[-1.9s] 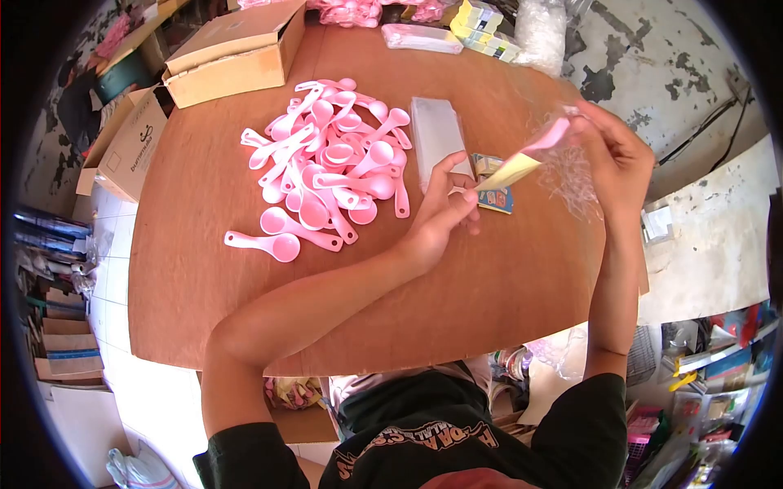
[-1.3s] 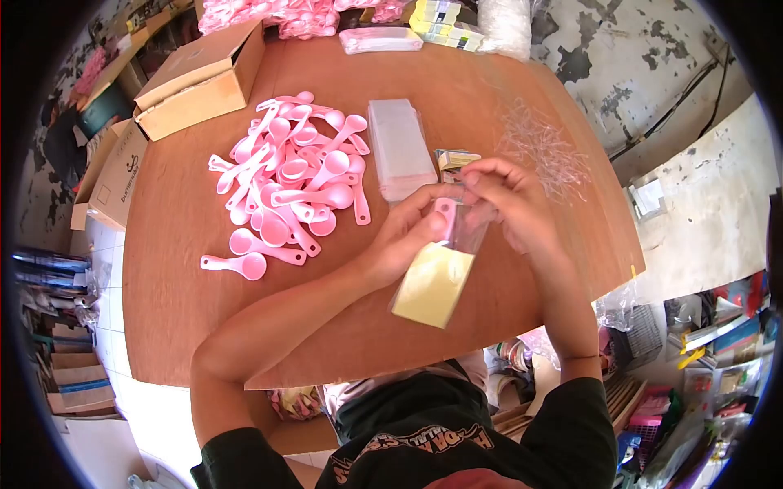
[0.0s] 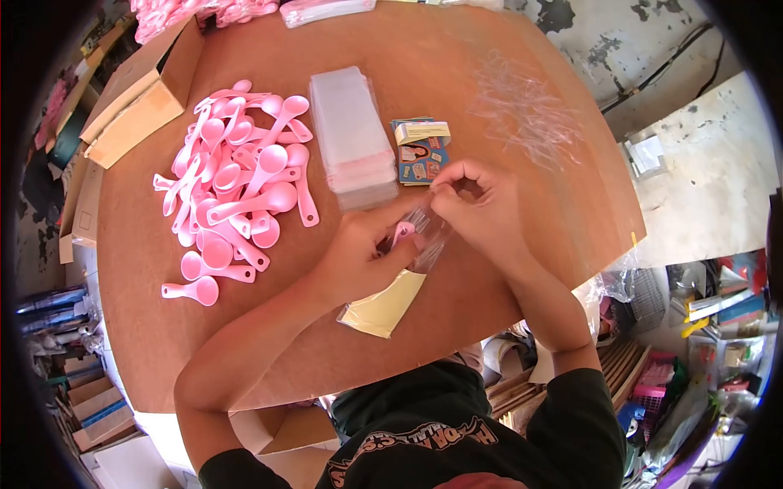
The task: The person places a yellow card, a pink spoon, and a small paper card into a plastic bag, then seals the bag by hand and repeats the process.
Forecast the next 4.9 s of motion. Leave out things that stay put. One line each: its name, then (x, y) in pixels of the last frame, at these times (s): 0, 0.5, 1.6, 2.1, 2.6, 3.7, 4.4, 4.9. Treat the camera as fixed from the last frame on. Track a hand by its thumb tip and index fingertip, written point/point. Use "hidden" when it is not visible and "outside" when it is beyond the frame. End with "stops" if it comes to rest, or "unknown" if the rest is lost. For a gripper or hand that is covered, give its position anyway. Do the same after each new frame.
clear bag packed with pink spoon and yellow card: (398, 279) (399, 263) (404, 262) stops
thin clear adhesive backing strip: (432, 191) (545, 98) (562, 97) hidden hidden (558, 126) hidden hidden
left hand: (410, 240)/(425, 197) (406, 221)/(417, 190) (415, 224)/(423, 192) (418, 226)/(427, 196) stops
right hand: (435, 192)/(439, 189) (551, 74)/(540, 79) (570, 95)/(567, 90) (585, 96)/(572, 75) (621, 100)/(603, 88) (562, 111)/(555, 113) (604, 138)/(600, 119) (604, 96)/(589, 67)

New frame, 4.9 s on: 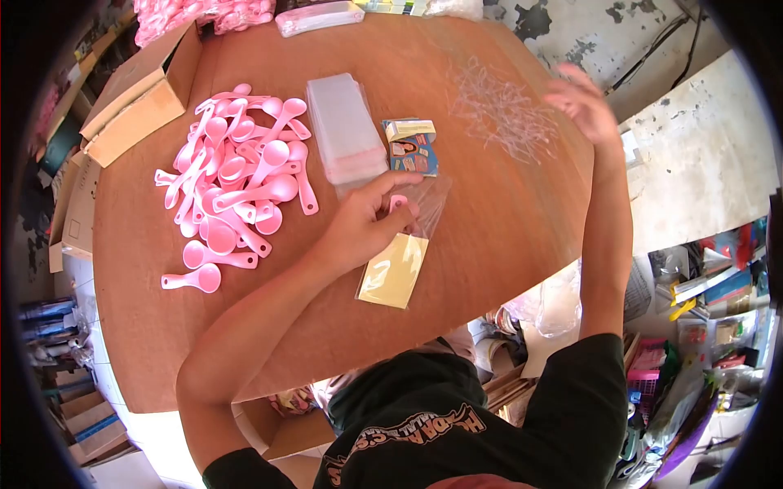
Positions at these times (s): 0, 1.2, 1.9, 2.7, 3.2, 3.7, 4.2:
clear bag packed with pink spoon and yellow card: (403, 244) (445, 200) (416, 205) (414, 214) (416, 215) (415, 207) (418, 213)
left hand: (415, 207)/(422, 182) (385, 208)/(400, 146) (407, 187)/(415, 178) (382, 186)/(399, 175) (382, 185)/(394, 187) (399, 198)/(397, 167) (403, 209)/(409, 171)
right hand: (573, 92)/(558, 67) (459, 159)/(458, 158) (431, 180)/(422, 175) (442, 178)/(433, 179) (447, 182)/(435, 179) (434, 193)/(427, 163) (421, 205)/(418, 165)

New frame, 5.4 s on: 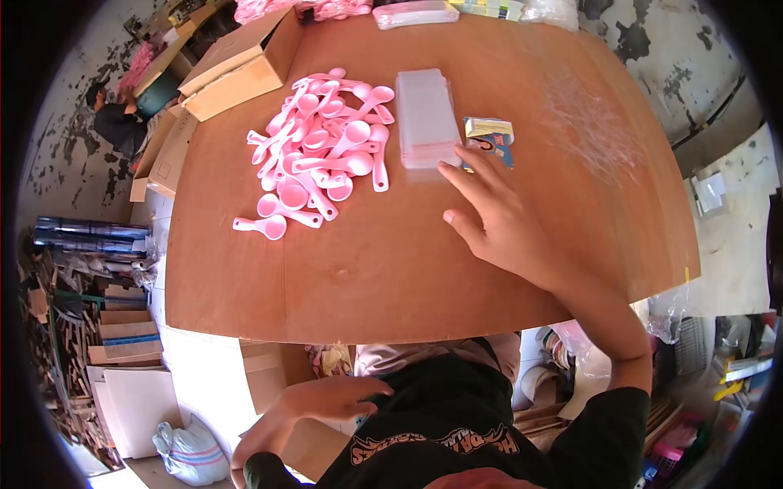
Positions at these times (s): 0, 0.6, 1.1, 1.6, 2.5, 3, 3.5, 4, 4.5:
yellow card with blue printed front: (491, 150) (491, 150) hidden hidden hidden (481, 154) (489, 133) (474, 144) (462, 152)
left hand: (377, 412)/(389, 392) (403, 157)/(415, 130) (429, 175)/(441, 144) (420, 164)/(425, 138) (420, 166)/(428, 147) (415, 154)/(418, 149) (413, 149)/(406, 121) (426, 170)/(431, 131) (424, 172)/(425, 126)
right hand: (453, 208)/(450, 170) (439, 187)/(439, 151) (445, 169)/(447, 161) (457, 158)/(458, 155) (462, 157)/(455, 148) (488, 173)/(485, 155) (514, 134)/(513, 131) (508, 139)/(510, 130) (496, 140)/(498, 135)

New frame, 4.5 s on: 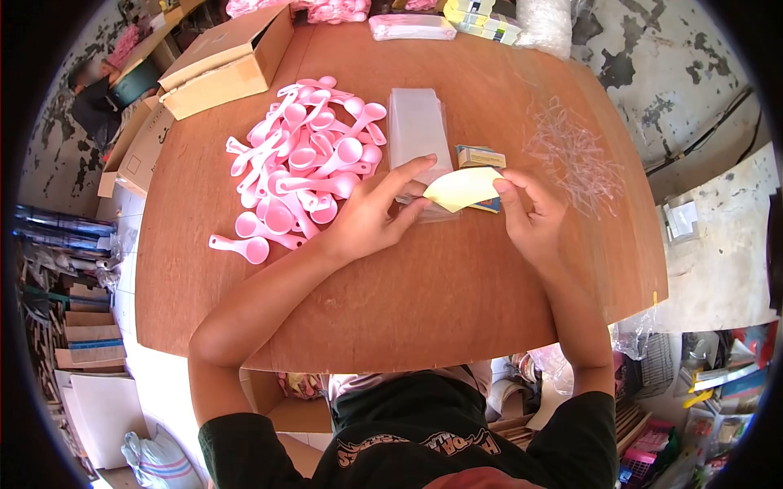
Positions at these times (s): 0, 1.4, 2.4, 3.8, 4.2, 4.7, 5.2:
clear plastic bag: (415, 154) (415, 173) (432, 211) (444, 233) (451, 219) (424, 230) (423, 228)
yellow card with blue printed front: (464, 188) (437, 209) hidden hidden (421, 225) (412, 246) (412, 245)
left hand: (422, 204)/(430, 159) (429, 212)/(436, 171) (441, 236)/(447, 219) (455, 253)/(472, 235) (444, 238)/(460, 211) (435, 237)/(453, 217) (438, 237)/(459, 207)
right hand: (500, 180)/(502, 174) (470, 203)/(469, 195) (457, 233)/(456, 228) (468, 240)/(463, 227) (494, 218)/(493, 206) (360, 138)/(348, 128) (369, 152)/(348, 150)

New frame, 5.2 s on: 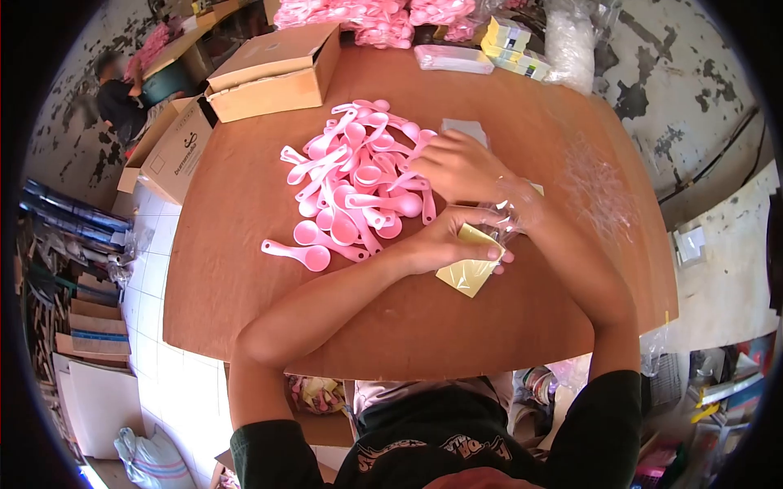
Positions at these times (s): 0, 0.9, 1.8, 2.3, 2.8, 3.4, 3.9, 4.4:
clear plastic bag: (481, 247) (487, 238) (481, 257) (485, 263) (479, 266) (480, 264) (476, 264) (562, 220)
yellow card with blue printed front: (471, 262) (477, 259) (476, 268) (477, 277) (471, 282) (470, 283) (466, 284) (542, 242)
pink plastic spoon: (405, 178) (579, 226) (543, 208) (532, 220) (519, 224) (500, 238) (493, 243) (564, 219)
left hand: (498, 254)/(514, 229) (505, 245)/(508, 228) (503, 256)/(509, 235) (507, 255)/(510, 239) (496, 222)/(503, 236) (498, 221)/(508, 234) (497, 225)/(505, 222) (497, 215)/(516, 231)
right hand: (433, 176)/(416, 172) (609, 192)/(584, 196) (574, 192)/(558, 198) (562, 196)/(545, 205) (543, 204)/(531, 205) (521, 212)/(523, 208) (514, 219)/(508, 214) (607, 189)/(612, 168)

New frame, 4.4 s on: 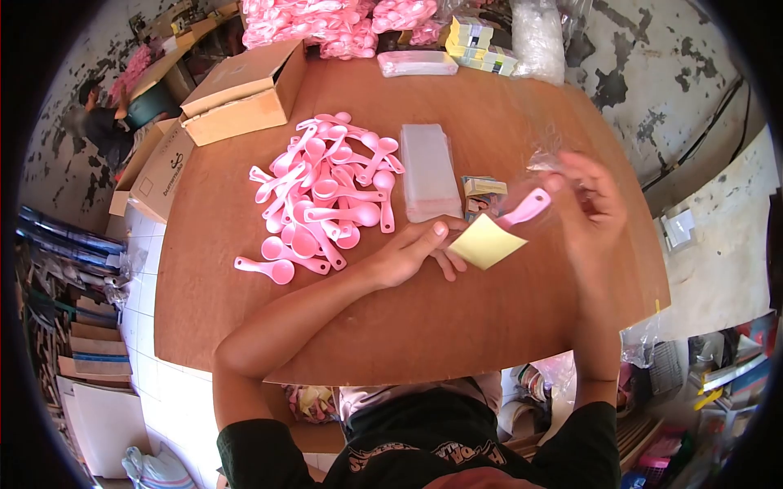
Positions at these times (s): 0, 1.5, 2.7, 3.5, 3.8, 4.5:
clear plastic bag: (508, 218) (445, 295) (443, 299) (447, 292) stops
yellow card with blue printed front: (487, 242) (436, 314) stops
pink plastic spoon: (514, 215) (454, 285) stops
thin clear adhesive backing strip: hidden hidden (480, 243) (561, 187) (556, 186) (565, 180)
left hand: (442, 218)/(472, 232) (457, 256)/(471, 236) stops
right hand: (555, 179)/(560, 156) (470, 241)/(477, 233) (486, 238)/(496, 233) (559, 189)/(556, 190) (558, 187)/(556, 187) (569, 180)/(568, 180)

